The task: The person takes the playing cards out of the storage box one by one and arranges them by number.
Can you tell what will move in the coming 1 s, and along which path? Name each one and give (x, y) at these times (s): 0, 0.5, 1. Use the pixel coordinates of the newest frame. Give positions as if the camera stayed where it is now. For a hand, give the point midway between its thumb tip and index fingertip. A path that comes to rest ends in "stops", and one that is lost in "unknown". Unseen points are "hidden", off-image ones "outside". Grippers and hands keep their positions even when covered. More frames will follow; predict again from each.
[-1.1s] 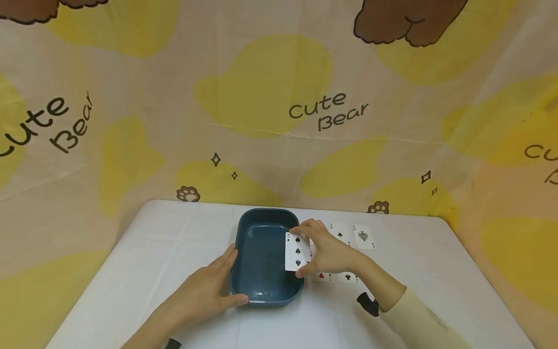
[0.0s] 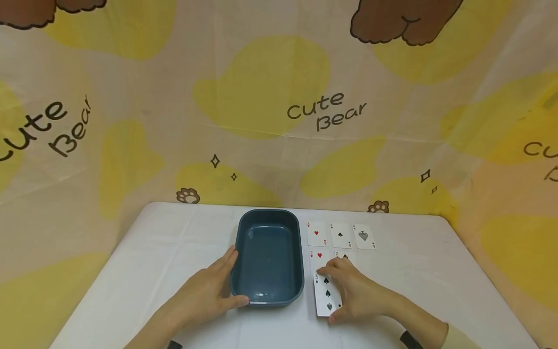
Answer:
three of spades playing card: (328, 294) (328, 304) (327, 305)
right hand: (320, 298) (319, 308) (317, 309)

